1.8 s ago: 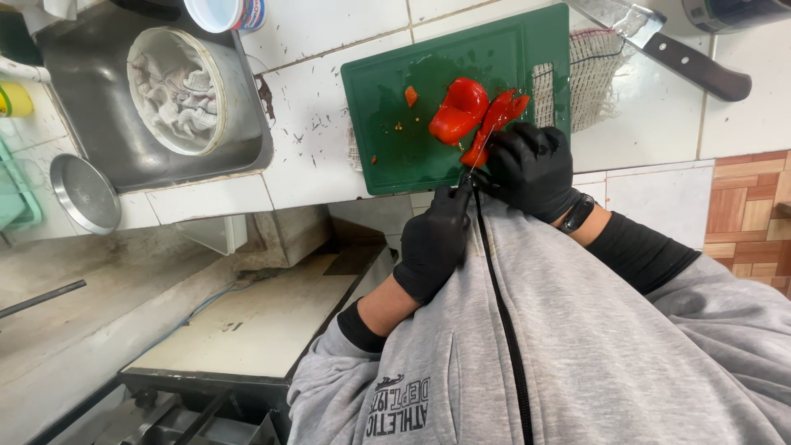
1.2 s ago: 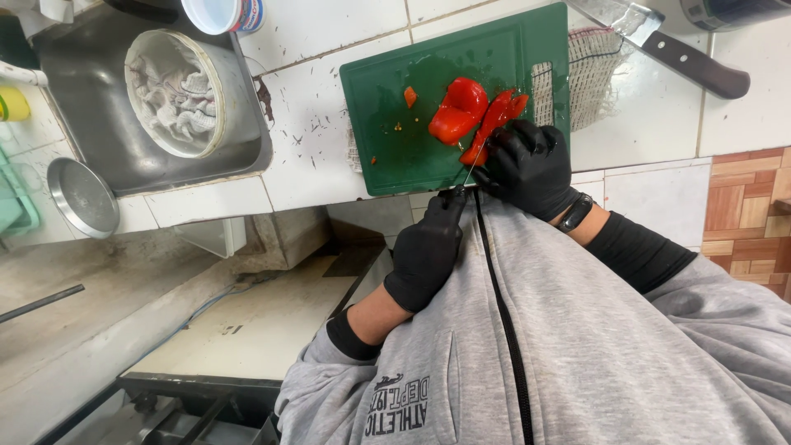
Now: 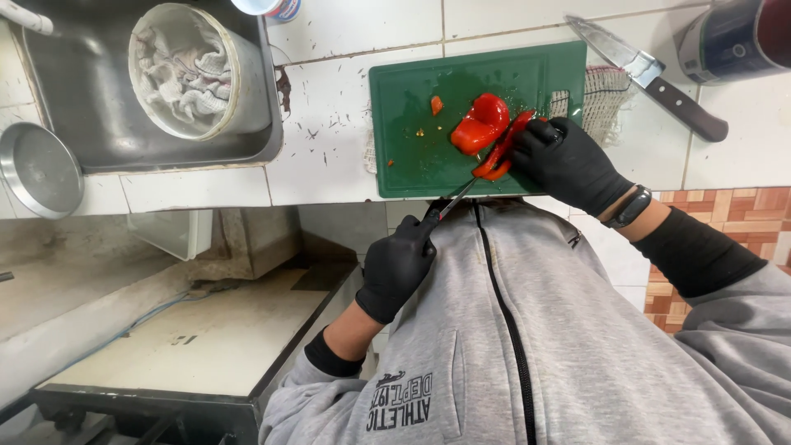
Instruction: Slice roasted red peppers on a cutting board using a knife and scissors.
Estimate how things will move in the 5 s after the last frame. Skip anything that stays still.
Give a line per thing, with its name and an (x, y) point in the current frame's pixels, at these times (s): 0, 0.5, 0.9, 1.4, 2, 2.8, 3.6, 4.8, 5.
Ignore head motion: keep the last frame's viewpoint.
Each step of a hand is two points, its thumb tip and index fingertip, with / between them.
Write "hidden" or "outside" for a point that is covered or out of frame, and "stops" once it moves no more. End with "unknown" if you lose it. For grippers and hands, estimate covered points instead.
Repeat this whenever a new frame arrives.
red-handled paring knife: (454, 200) (447, 208) (446, 215) (439, 212) (429, 212) (419, 211) (421, 204) (433, 184) (434, 183)
bunch of roasted red pepper strips: (503, 148) (508, 148) (508, 155) (509, 164) (551, 66) outside hidden hidden hidden
large roasted red pepper piece: (480, 125) (480, 125) (480, 125) (480, 125) (480, 125) (480, 125) (480, 125) (519, 110) (525, 103)
left hand: (427, 248)/(437, 218) (422, 249)/(435, 216) (424, 252)/(434, 220) (422, 249)/(427, 217) (414, 245)/(417, 213) (405, 243)/(408, 214) (408, 239)/(408, 211) (423, 217)/(420, 184) (423, 217)/(420, 183)
right hand: (516, 166)/(511, 147) (530, 152)/(529, 126) (528, 160)/(522, 133) (528, 163)/(508, 145) (569, 73)/(553, 55) outside (512, 49)/(507, 23) (528, 108)/(524, 76) (535, 95)/(536, 64)

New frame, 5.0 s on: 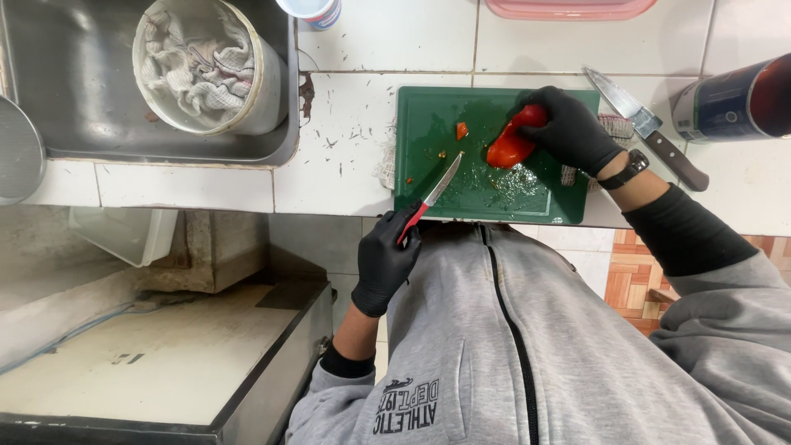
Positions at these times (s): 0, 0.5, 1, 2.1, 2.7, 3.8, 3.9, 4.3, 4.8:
red-handled paring knife: (429, 201) (428, 200) (426, 199) (451, 189) (434, 188) (435, 192) (436, 191) (477, 178) (505, 162)
left hand: (414, 233)/(416, 200) (412, 230)/(415, 199) (412, 229)/(413, 197) (426, 217)/(437, 188) (414, 217)/(417, 190) (414, 219)/(421, 191) (415, 218)/(423, 191) (453, 211)/(466, 177) (481, 204)/(502, 169)
right hand: (523, 132)/(525, 104) (545, 130)/(548, 118) (539, 124)/(551, 100) (511, 171)/(501, 145) (509, 170)/(495, 150) (503, 187)/(483, 175) (499, 192)/(482, 176) (508, 185)/(514, 170) (512, 181)/(523, 155)

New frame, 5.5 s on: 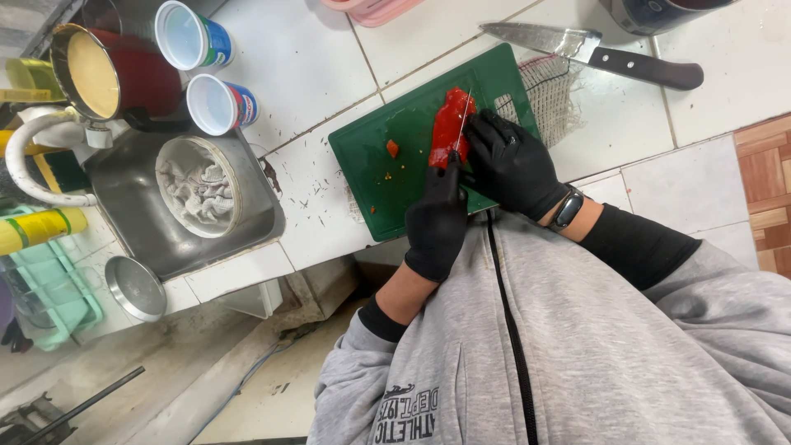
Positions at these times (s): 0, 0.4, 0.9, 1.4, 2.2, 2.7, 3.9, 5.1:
red-handled paring knife: (457, 146) (450, 169) (443, 193) (427, 214) (429, 162) (434, 142) (438, 159) (436, 187)
left hand: (458, 191)/(454, 161) (454, 212)/(447, 181) (443, 240)/(440, 206) (416, 258)/(419, 229) (435, 204)/(423, 167) (438, 183)/(433, 147) (447, 205)/(440, 169) (437, 230)/(435, 199)
right hand: (466, 164)/(469, 128) (460, 170)/(466, 127) (458, 172)/(464, 126) (464, 174)/(457, 148) (458, 174)/(457, 143) (450, 173)/(450, 115) (448, 168)/(449, 109) (442, 172)/(450, 106)

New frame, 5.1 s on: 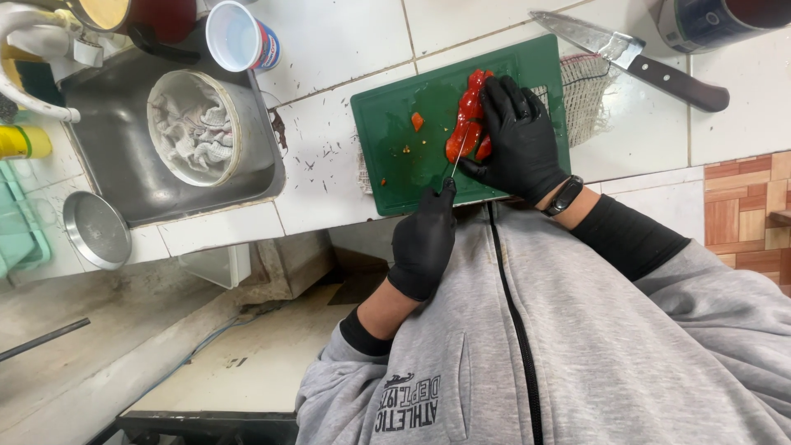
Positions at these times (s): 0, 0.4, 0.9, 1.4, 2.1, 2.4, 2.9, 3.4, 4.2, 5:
red-handled paring knife: (454, 172) (447, 180) (431, 202) (416, 210) (417, 205) (416, 202) (415, 203) (415, 200) (412, 197) (402, 201)
large roasted red pepper piece: (468, 117) (467, 118) (470, 121) (473, 128) (478, 135) (480, 138) (483, 133) (475, 129) (461, 118) hidden
left hand: (445, 216)/(450, 185) (440, 222)/(445, 190) (419, 238)/(425, 213) (407, 243)/(404, 215) (413, 240)/(407, 211) (414, 238)/(406, 209) (412, 235)/(405, 208) (411, 233)/(405, 208) (409, 231)/(401, 205) (402, 233)/(392, 205)
right hand: (461, 159)/(485, 92) (463, 158)/(488, 92) (465, 158)/(489, 89) (503, 126)/(490, 95) (495, 118)/(469, 105) (505, 111)/(475, 102) (492, 108)/(481, 92) (488, 107)/(467, 96) (471, 96)/(463, 81) unknown

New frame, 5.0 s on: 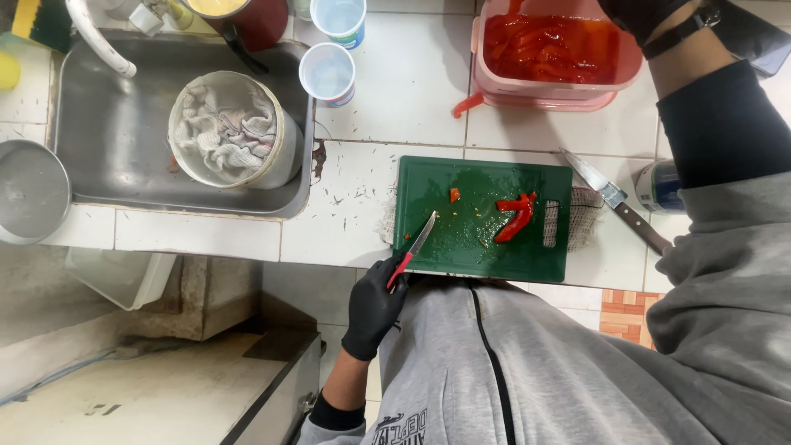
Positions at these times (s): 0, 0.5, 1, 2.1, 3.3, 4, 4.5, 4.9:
long roasted red pepper strip: (515, 225) (515, 225) (515, 225) (515, 225) (515, 225) (512, 226) (504, 207) hidden

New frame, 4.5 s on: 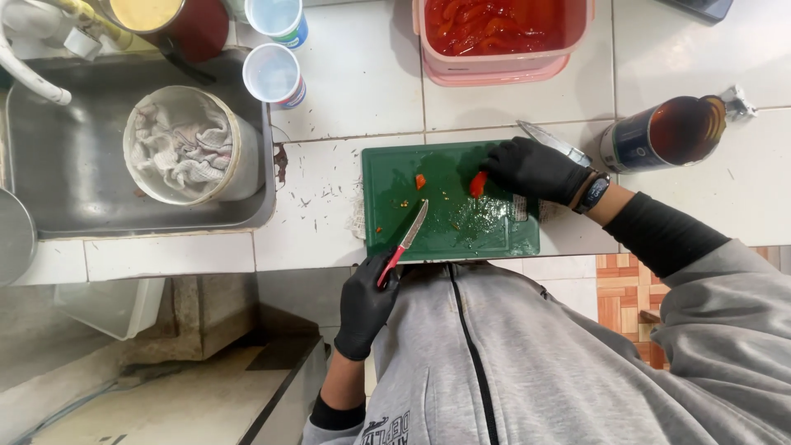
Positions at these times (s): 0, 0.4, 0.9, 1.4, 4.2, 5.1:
red-handled paring knife: (404, 245) (401, 247) (401, 239) (391, 225) outside outside
small orange-red pepper scrap: (420, 180) (420, 180) (420, 180) (427, 181) outside hidden
left hand: (394, 274)/(393, 248) (391, 275)/(388, 252) (391, 270)/(388, 246) (382, 254)/(381, 228) outside outside
right hand: (494, 184)/(483, 173) outside (528, 4)/(533, 5) (428, 190)/(423, 175) outside (762, 32)/(751, 39)

